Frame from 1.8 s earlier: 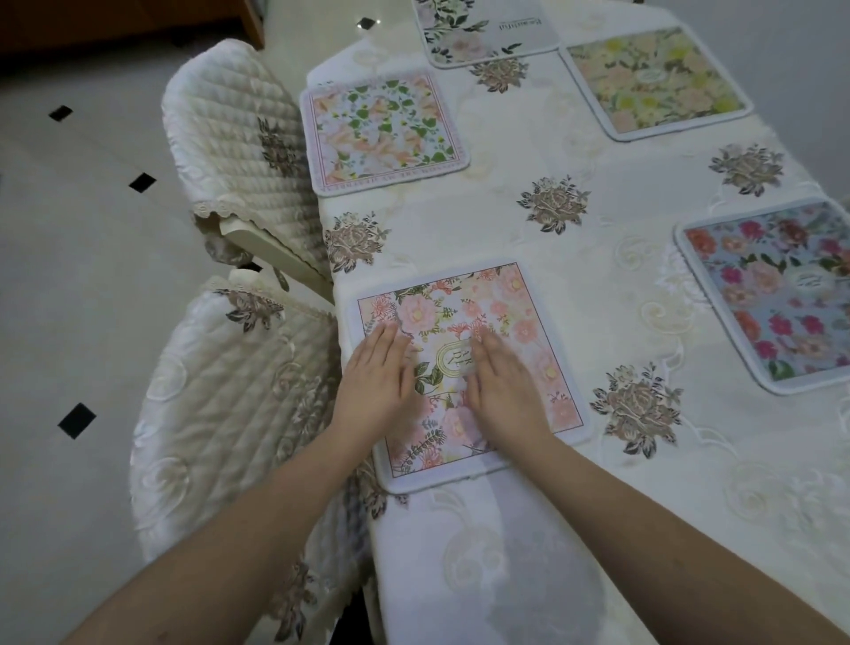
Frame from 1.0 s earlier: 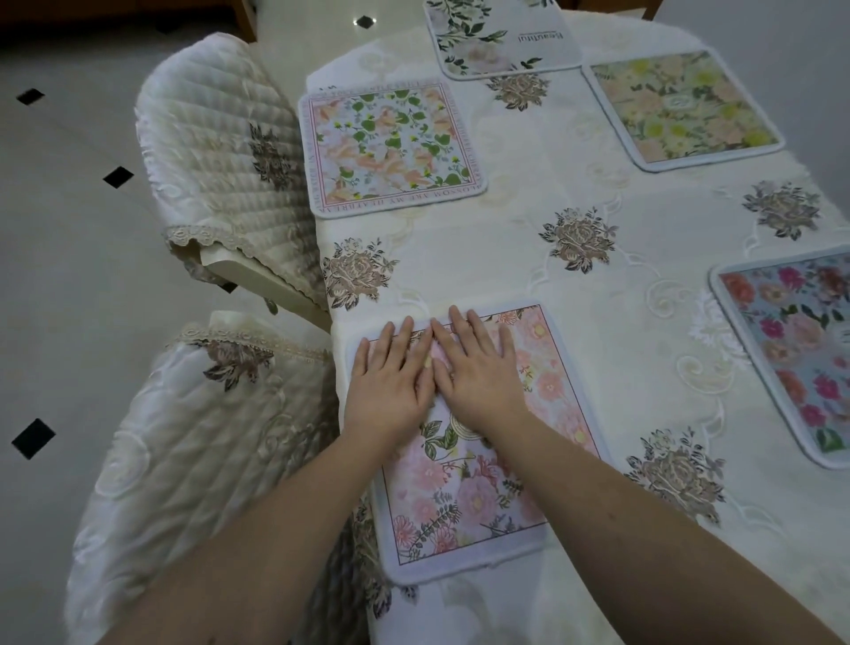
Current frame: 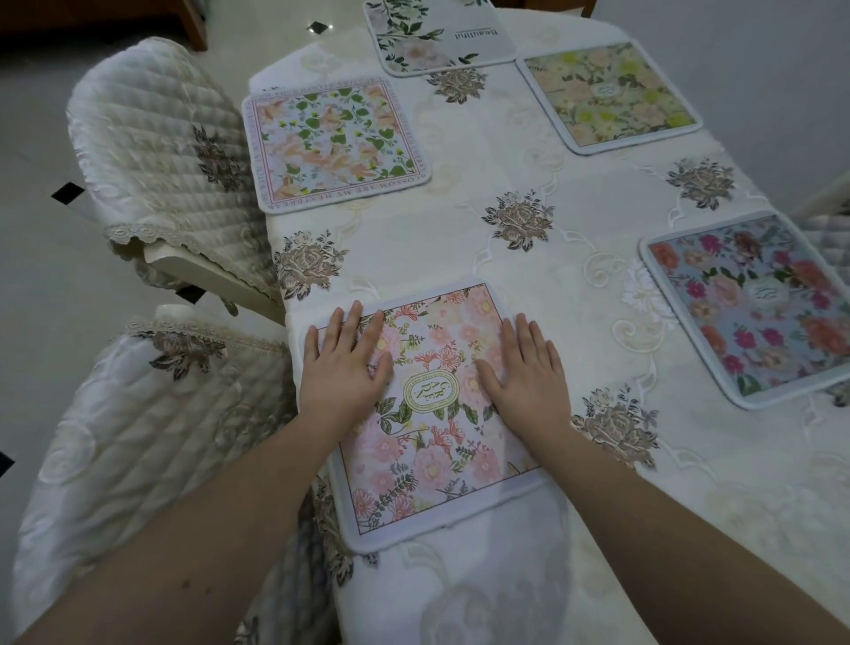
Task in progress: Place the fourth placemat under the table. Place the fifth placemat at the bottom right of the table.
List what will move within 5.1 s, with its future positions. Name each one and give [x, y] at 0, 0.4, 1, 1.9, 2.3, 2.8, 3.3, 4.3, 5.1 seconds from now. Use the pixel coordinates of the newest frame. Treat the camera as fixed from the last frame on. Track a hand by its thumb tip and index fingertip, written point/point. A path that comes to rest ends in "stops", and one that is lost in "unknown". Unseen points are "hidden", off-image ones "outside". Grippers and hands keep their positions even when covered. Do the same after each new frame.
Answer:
left hand: [384, 352]/[375, 309] [383, 351]/[373, 311] [402, 525]/[392, 465] [356, 626]/[362, 545] outside/[334, 602] outside outside outside outside
right hand: [483, 360]/[509, 321] [490, 436]/[501, 391] [500, 463]/[504, 406] outside/[485, 602] outside outside outside outside outside

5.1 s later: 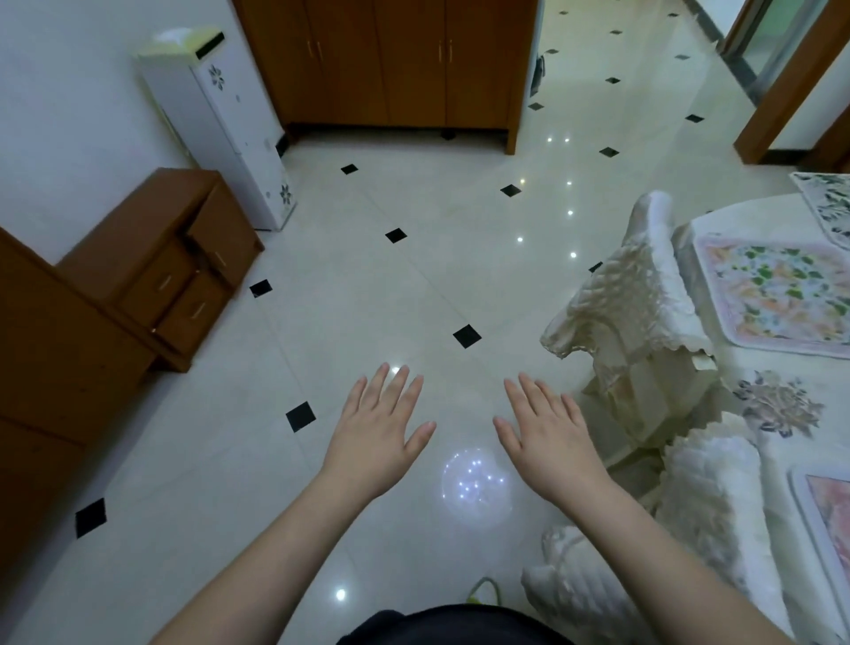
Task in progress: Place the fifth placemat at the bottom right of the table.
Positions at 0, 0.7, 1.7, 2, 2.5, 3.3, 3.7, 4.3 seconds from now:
left hand: [428, 414]/[408, 392] [379, 273]/[371, 255] [462, 169]/[457, 158] [473, 150]/[470, 137] [483, 115]/[484, 108] [599, 84]/[598, 85] [651, 76]/[647, 83] [705, 53]/[707, 64]
right hand: [501, 416]/[510, 372] [425, 273]/[445, 258] [499, 170]/[513, 162] [505, 151]/[518, 146] [516, 119]/[532, 120] [623, 96]/[638, 100] [662, 95]/[677, 101] [715, 70]/[733, 79]

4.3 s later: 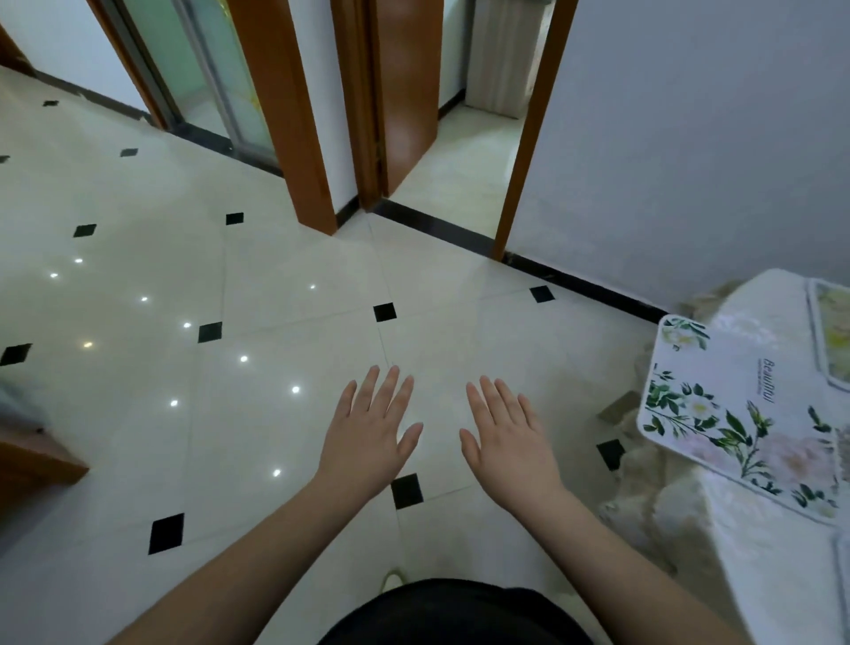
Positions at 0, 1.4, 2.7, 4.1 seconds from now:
left hand: [417, 415]/[400, 387] [627, 259]/[629, 242] [762, 334]/[777, 348] [725, 379]/[758, 396]
right hand: [467, 429]/[480, 397] [655, 289]/[666, 286] [762, 373]/[798, 394] [740, 433]/[762, 464]

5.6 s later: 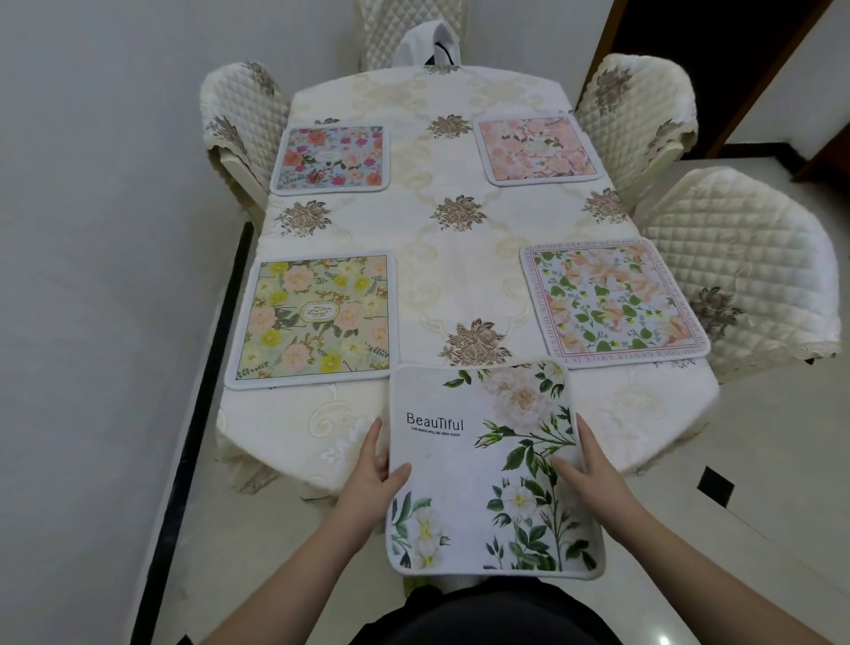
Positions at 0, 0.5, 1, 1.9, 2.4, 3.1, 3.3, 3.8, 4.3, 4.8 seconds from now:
left hand: [406, 466]/[378, 419] [439, 442]/[424, 389] [597, 468]/[599, 408] outside outside outside outside outside outside outside
right hand: [549, 456]/[562, 412] [598, 478]/[637, 433] [795, 599]/outside outside outside outside outside outside outside outside

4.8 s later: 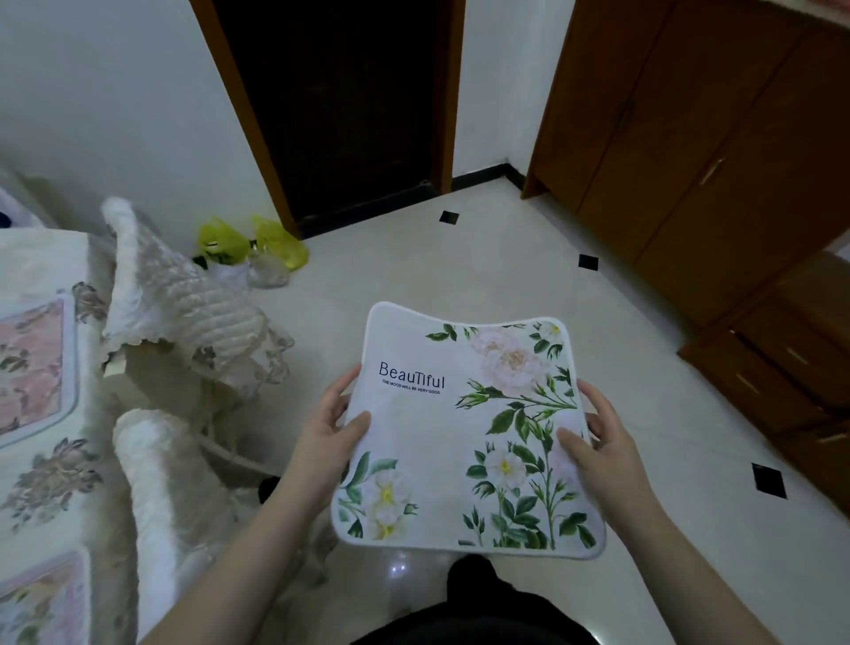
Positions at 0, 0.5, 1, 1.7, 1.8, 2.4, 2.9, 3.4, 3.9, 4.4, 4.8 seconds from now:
left hand: [373, 414]/[362, 369] [373, 332]/[356, 293] [277, 281]/[257, 253] [213, 214]/[193, 186] [215, 201]/[194, 174] [218, 145]/[197, 125] [154, 135]/[129, 114] [97, 113]/[69, 98] [74, 86]/[46, 86] [23, 118]/outside outside
right hand: [561, 428]/[575, 382] [528, 317]/[531, 279] [418, 248]/[416, 216] [337, 176]/[334, 146] [336, 166]/[333, 139] [316, 118]/[306, 97] [246, 95]/[233, 73] [188, 82]/[174, 61] [151, 70]/[133, 52] [83, 75]/[61, 60] [9, 85]/outside

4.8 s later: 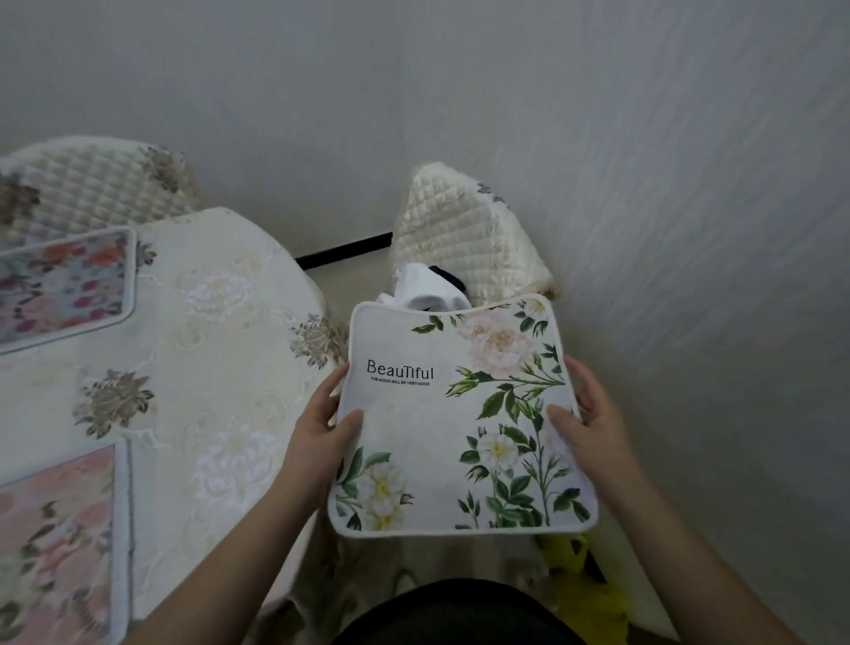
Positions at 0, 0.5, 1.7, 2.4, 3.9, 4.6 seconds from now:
left hand: [366, 410]/[353, 363] [316, 363]/[295, 325] [195, 420]/[146, 414] [179, 431]/[152, 439] [211, 423]/[206, 424] [179, 389]/[179, 396]
right hand: [550, 407]/[560, 359] [471, 327]/[472, 284] [287, 285]/[260, 257] [249, 288]/[221, 273] [224, 286]/[215, 285] [191, 329]/[172, 332]

